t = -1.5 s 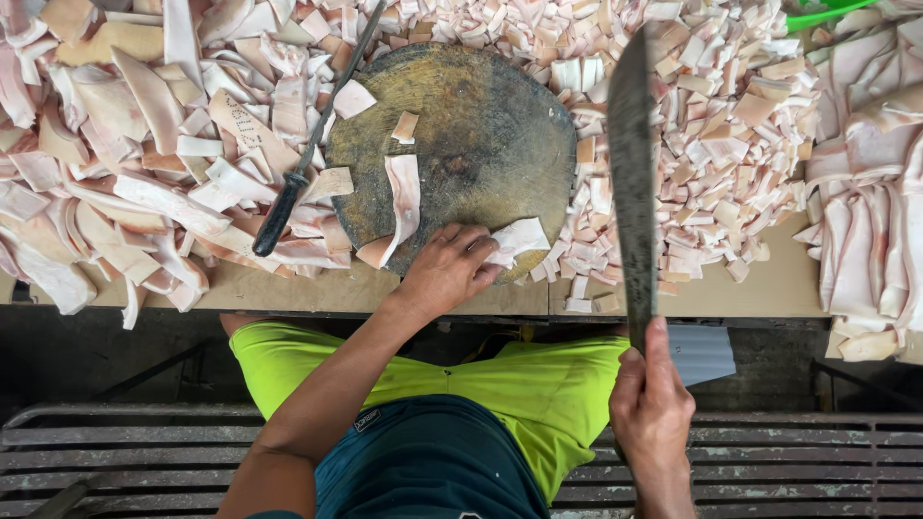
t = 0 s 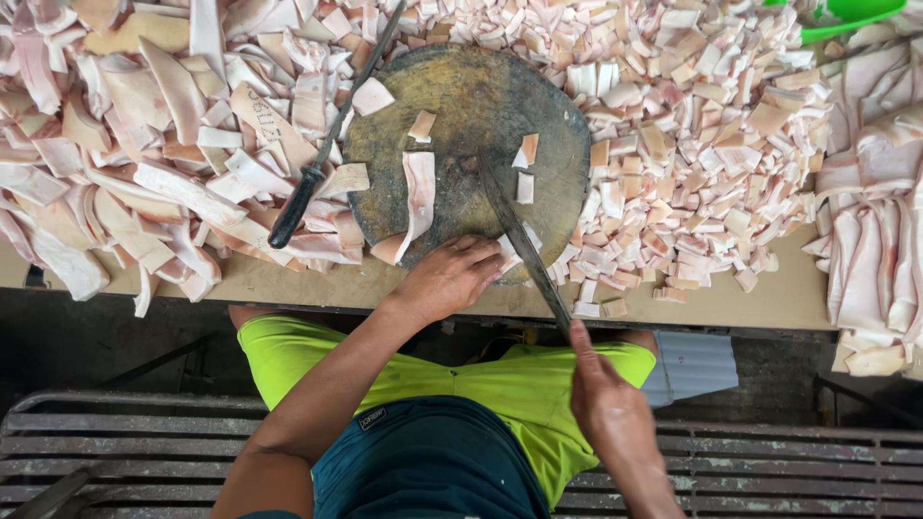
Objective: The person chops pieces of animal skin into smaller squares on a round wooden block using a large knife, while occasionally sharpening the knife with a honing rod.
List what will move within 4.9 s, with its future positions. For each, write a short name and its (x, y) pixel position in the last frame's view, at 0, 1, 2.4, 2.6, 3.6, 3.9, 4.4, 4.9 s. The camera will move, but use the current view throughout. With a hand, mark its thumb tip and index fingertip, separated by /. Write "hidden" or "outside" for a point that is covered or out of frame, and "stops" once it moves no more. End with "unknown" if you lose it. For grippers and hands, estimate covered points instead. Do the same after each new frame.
large machete-style knife: (526, 252) (607, 211) (600, 221) (527, 248) (568, 239) (557, 243) (542, 250) (532, 245)
curved pink strip of skin: (418, 202) (431, 190) (486, 257) (492, 257) (488, 273) (485, 271) (491, 269) (496, 268)
left hand: (495, 277)/(501, 259) (430, 224)/(433, 212) (467, 261)/(475, 249) (474, 264)/(478, 251) (454, 283)/(464, 268) (449, 282)/(458, 265) (455, 282)/(450, 274) (470, 272)/(459, 273)
right hand: (582, 372)/(581, 321) (631, 317)/(638, 280) (630, 367)/(641, 329) (585, 361)/(592, 320) (605, 387)/(619, 353) (592, 364)/(596, 324) (588, 376)/(588, 332) (590, 367)/(590, 329)

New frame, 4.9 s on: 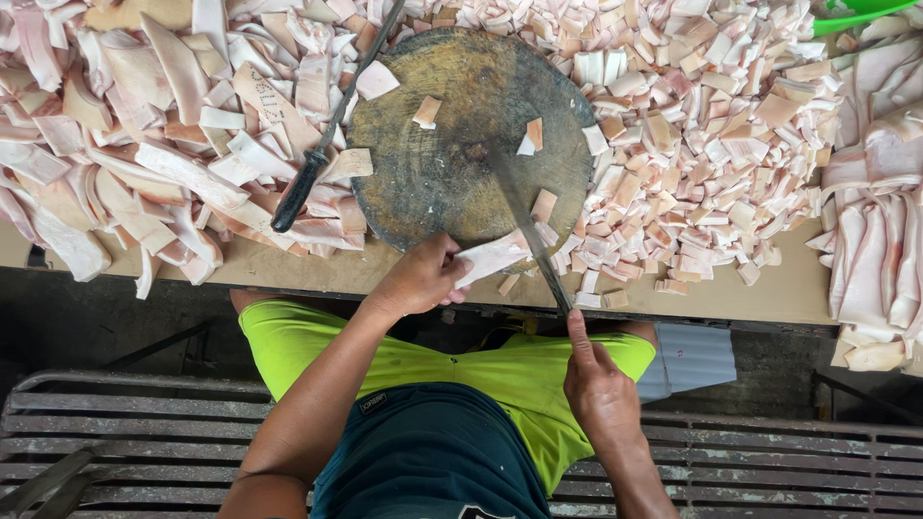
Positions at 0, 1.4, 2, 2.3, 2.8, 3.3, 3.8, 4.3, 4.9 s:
large machete-style knife: (529, 234) (555, 234) (531, 230) (565, 216) (594, 206) (600, 207) (595, 213) (616, 211) (624, 225)
curved pink strip of skin: (493, 257) (523, 248) (522, 242) hidden hidden hidden hidden hidden hidden
long white strip of skin: hidden hidden hidden hidden hidden hidden hidden (251, 180) (529, 208)
left hand: (468, 260)/(456, 262) (503, 247)/(500, 242) (508, 245)/(504, 237) (476, 242)/(463, 222) (269, 154)/(227, 104) (274, 180)/(266, 155) (271, 206)/(271, 151) (269, 185)/(254, 172) (487, 223)/(471, 196)
right hand: (586, 356)/(588, 318) (587, 354)/(599, 315) (577, 369)/(579, 323) (587, 356)/(602, 317) (611, 315)/(624, 282) (608, 318)/(624, 286) (598, 322)/(615, 289) (606, 332)/(628, 293) (614, 346)/(635, 310)

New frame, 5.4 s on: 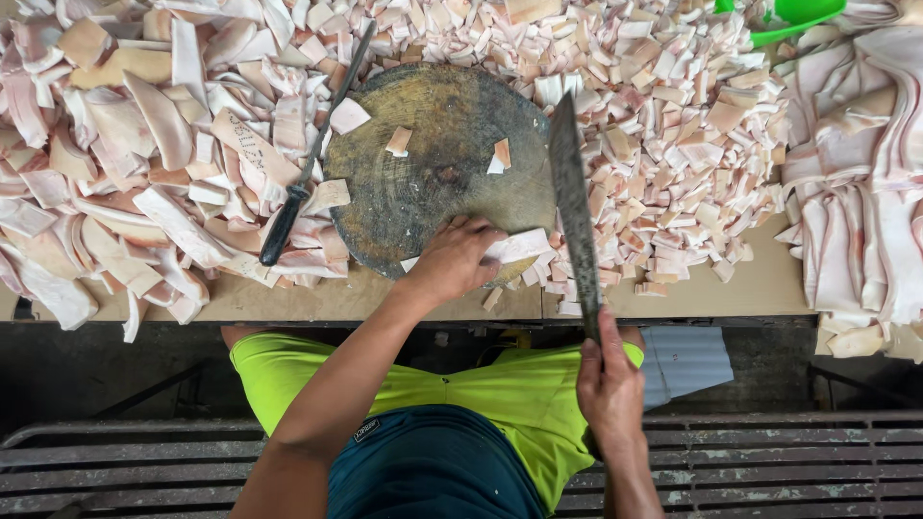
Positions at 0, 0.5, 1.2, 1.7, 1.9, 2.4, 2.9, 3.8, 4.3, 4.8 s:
large machete-style knife: (575, 216) (547, 218) (596, 186) (572, 192) (502, 248) (497, 244) (563, 214) (593, 230) (557, 205) (557, 216)
long white strip of skin: (498, 249) (487, 250) (459, 265) (468, 257) (459, 265) (458, 260) (480, 231) (521, 179) (474, 259) (467, 262)
left hand: (498, 267)/(501, 235) (490, 265)/(487, 242) (414, 312)/(432, 270) (416, 284)/(443, 271) (417, 280)/(440, 267) (409, 288)/(426, 270) (530, 255)/(505, 188) (502, 204)/(517, 176) (442, 299)/(447, 273) (446, 290)/(448, 270)
right hand: (595, 344)/(609, 310) (590, 356)/(594, 314) (593, 356)/(614, 322) (577, 356)/(594, 321) (555, 355)/(553, 315) (550, 358)/(546, 319) (584, 361)/(601, 320) (590, 355)/(611, 318) (582, 355)/(598, 318) (593, 363)/(601, 325)

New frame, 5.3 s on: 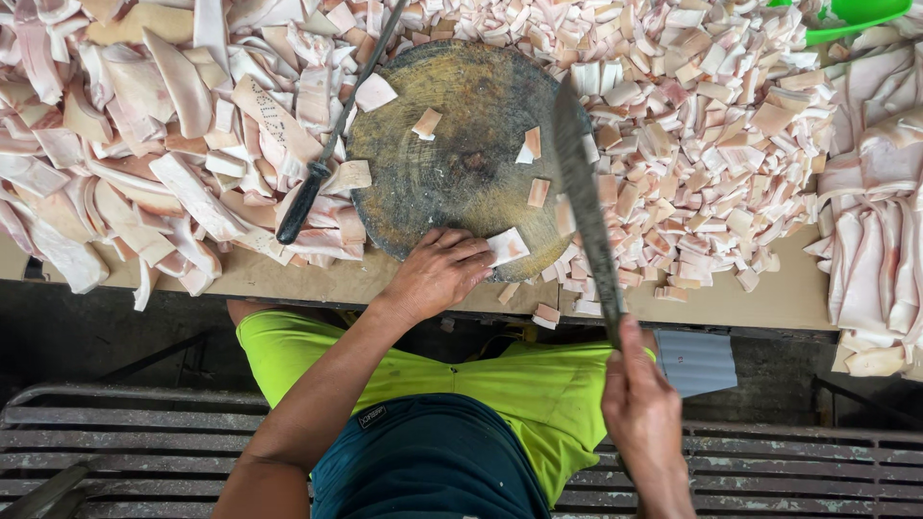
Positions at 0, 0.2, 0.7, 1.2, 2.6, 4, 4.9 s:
large machete-style knife: (586, 209) (637, 190) (639, 197) (551, 236) (672, 136) (477, 39) (465, 28)
bunch of chopped skin squares: hidden hidden hidden (625, 241) (625, 241) (638, 152) hidden
left hand: (486, 276)/(489, 258) (487, 278)/(489, 262) (489, 280)/(483, 264) (486, 278)/(479, 265) (572, 393)/(577, 330) (482, 258)/(476, 241) (478, 256)/(468, 243)
right hand: (618, 361)/(628, 320) (613, 373)/(636, 341) (623, 383)/(648, 354) (601, 379)/(608, 337) (591, 299)/(624, 263) (602, 171)/(614, 136) (698, 38)/(668, 15)

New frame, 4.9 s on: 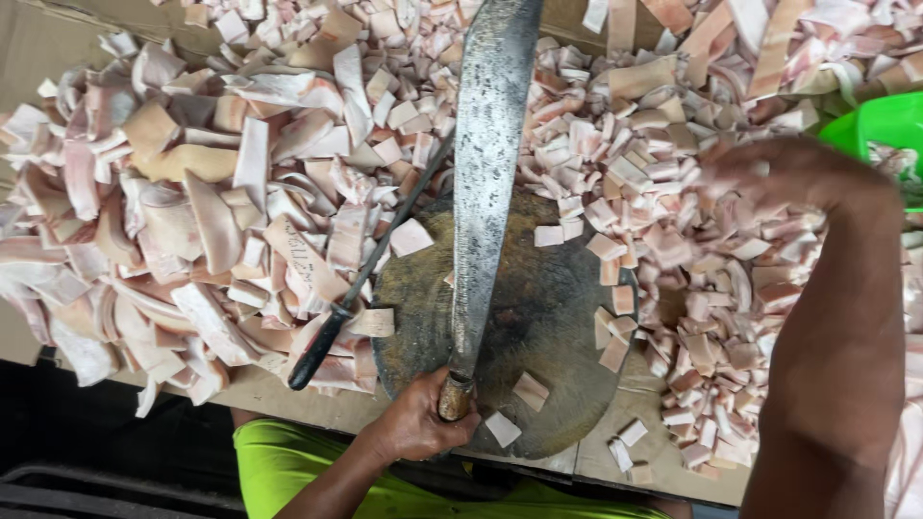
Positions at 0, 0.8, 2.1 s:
large machete-style knife: (486, 180) (497, 166) (473, 166)
right hand: (733, 211)/(702, 178) (629, 63)/(648, 49) (535, 78)/(537, 70)

